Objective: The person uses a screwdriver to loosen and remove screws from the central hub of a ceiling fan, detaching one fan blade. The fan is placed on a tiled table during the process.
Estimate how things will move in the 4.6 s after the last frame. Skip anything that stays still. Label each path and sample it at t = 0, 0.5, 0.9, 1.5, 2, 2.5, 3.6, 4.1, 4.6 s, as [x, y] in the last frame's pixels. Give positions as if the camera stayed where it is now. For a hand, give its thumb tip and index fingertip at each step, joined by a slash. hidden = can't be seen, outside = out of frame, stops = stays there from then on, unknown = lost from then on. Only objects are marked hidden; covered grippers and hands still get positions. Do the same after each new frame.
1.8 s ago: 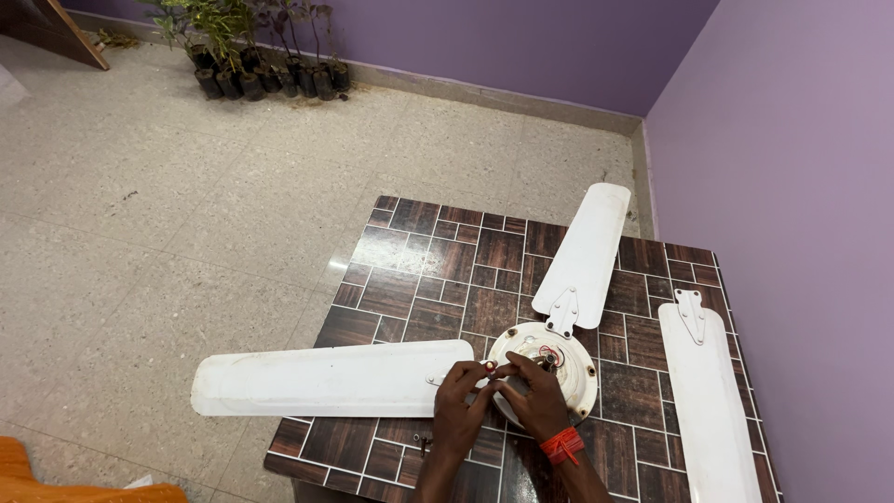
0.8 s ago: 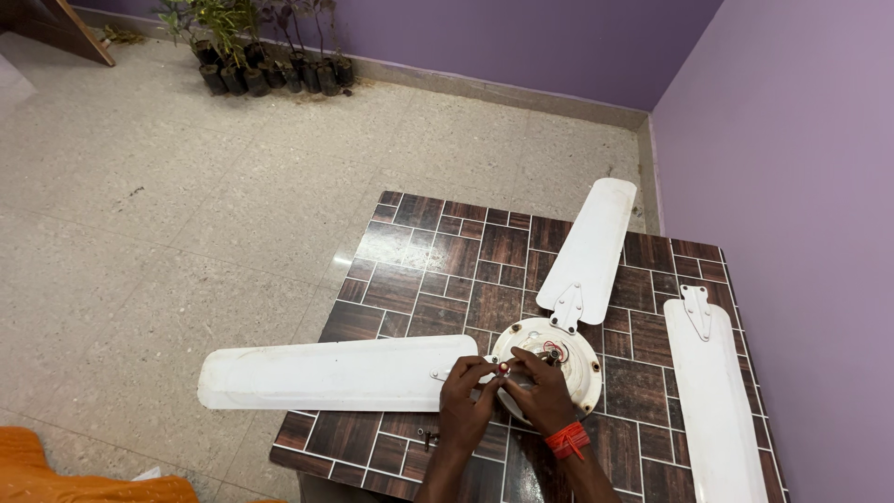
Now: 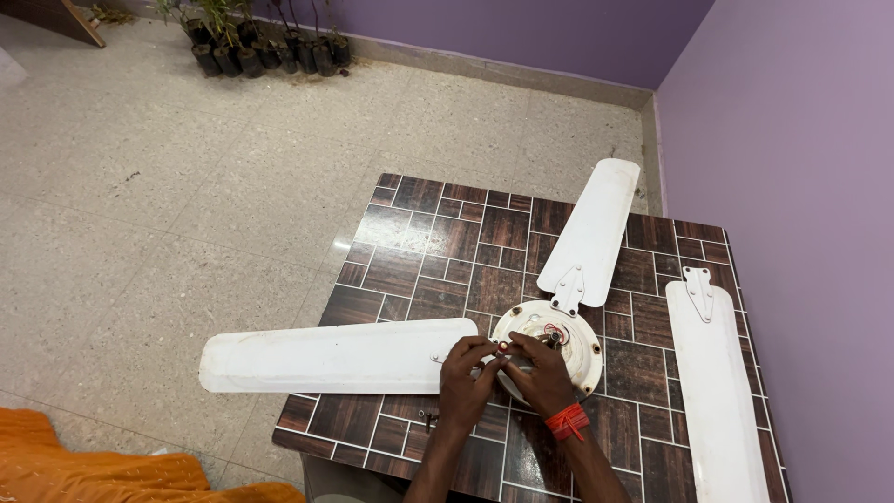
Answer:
small screwdriver with red cap: [501, 352] [507, 355] [500, 348] [496, 348] [493, 347] [498, 347] [473, 349] [488, 346] [484, 353]
left hand: [504, 359]/[501, 345] [505, 362]/[502, 350] [501, 358]/[496, 345] [501, 357]/[493, 341] [497, 355]/[493, 341] [499, 357]/[497, 344] [481, 347]/[475, 346] [502, 359]/[494, 357] [500, 360]/[494, 358]
right hand: [503, 362]/[510, 335] [504, 362]/[511, 336] [501, 363]/[509, 337] [500, 363]/[506, 342] [500, 360]/[507, 341] [502, 362]/[504, 341] [499, 364]/[500, 354] [504, 353]/[503, 347] [509, 350]/[506, 347]

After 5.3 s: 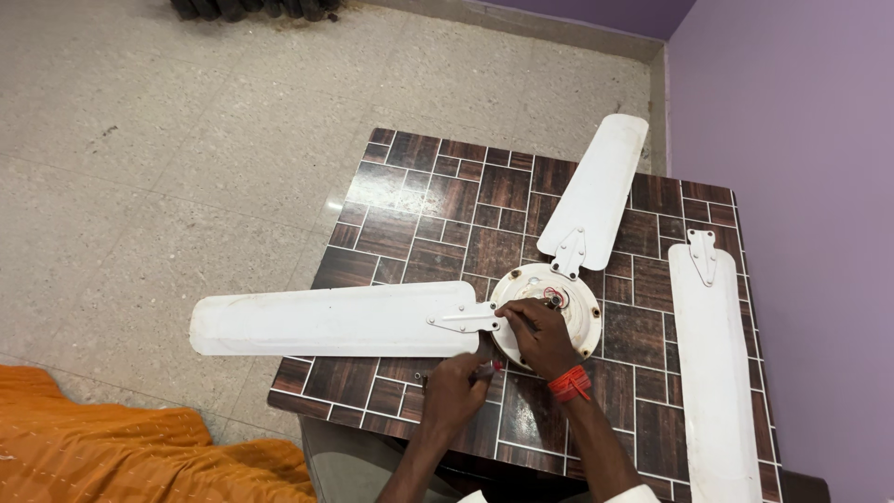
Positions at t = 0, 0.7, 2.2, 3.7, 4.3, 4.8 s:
small screwdriver with red cap: [485, 369] [516, 332] [518, 336] [518, 330] [513, 318] [510, 309]
left hand: [490, 369]/[490, 360] [494, 372]/[492, 359] [488, 399]/[485, 374] [435, 382]/[436, 368] [453, 364]/[453, 343] [497, 322]/[494, 313]
right hand: [508, 314]/[503, 311] [529, 311]/[517, 319] [534, 312]/[522, 323] [534, 307]/[522, 318] [530, 311]/[518, 310] [526, 315]/[515, 301]

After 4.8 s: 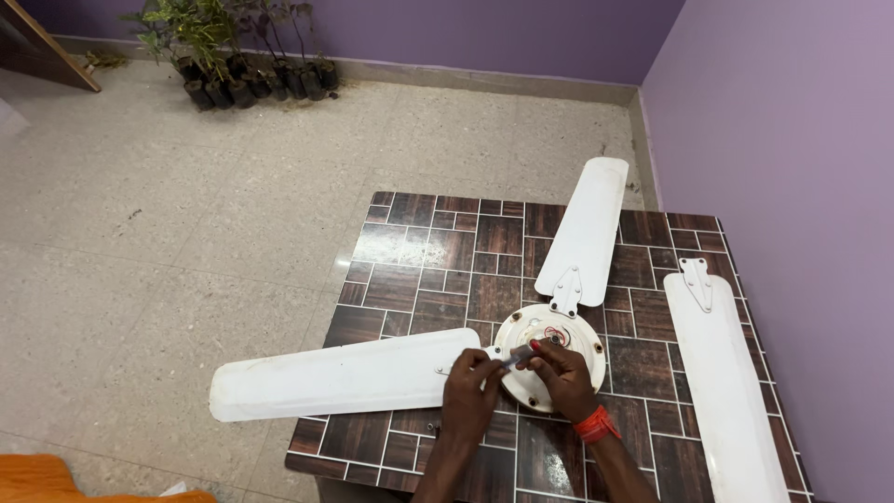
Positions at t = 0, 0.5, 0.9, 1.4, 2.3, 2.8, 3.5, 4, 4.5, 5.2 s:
small screwdriver with red cap: [515, 356] [486, 321] [490, 324] [498, 326] [498, 329] [497, 327] [496, 329] [496, 331] stops
left hand: [504, 370]/[500, 362] [496, 334]/[489, 323] [494, 338]/[489, 327] [499, 340]/[497, 316] [495, 344]/[499, 336] [496, 341]/[497, 333] [498, 342]/[492, 343] [499, 345]/[493, 343] [501, 344]/[493, 341] [503, 329]/[508, 318]
right hand: [532, 361]/[520, 348] [527, 360]/[519, 353] [529, 358]/[520, 353] [528, 360]/[520, 354] [489, 338]/[494, 321] [490, 337]/[496, 325] [493, 339]/[498, 318] [497, 340]/[495, 325] [492, 339]/[499, 325] [497, 345]/[500, 327]

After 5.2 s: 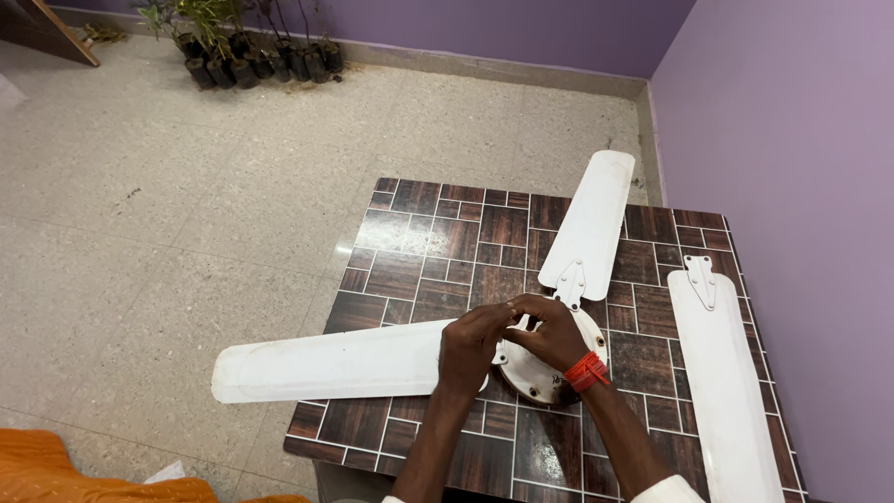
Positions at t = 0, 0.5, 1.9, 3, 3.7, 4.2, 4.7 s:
left hand: [507, 318]/[512, 307] [504, 319]/[506, 304] [506, 325]/[503, 301] [506, 321]/[490, 312] [515, 324]/[495, 314] [516, 322]/[498, 300] [516, 321]/[498, 301]
right hand: [500, 335]/[503, 317] [504, 327]/[501, 314] [504, 328]/[503, 297] [513, 317]/[507, 297] stops

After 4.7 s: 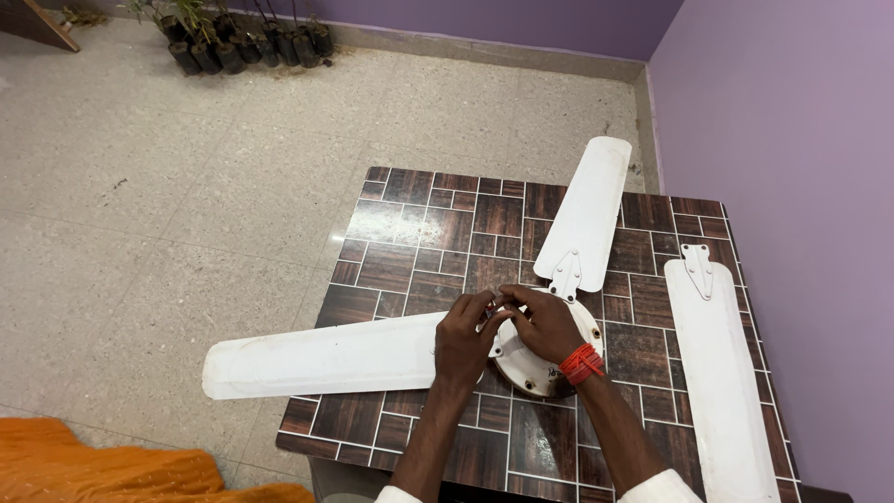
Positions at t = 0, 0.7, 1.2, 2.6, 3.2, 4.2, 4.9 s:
left hand: [511, 313]/[493, 294] [512, 314]/[496, 303] [508, 320]/[506, 302] [503, 322]/[495, 316] [502, 327]/[496, 325] [493, 320]/[514, 300] [506, 318]/[499, 305]
right hand: [507, 311]/[501, 289] [511, 316]/[500, 295] [494, 320]/[507, 310] [497, 322]/[499, 298] [496, 329]/[501, 308] [507, 328]/[504, 284] [498, 328]/[501, 293]

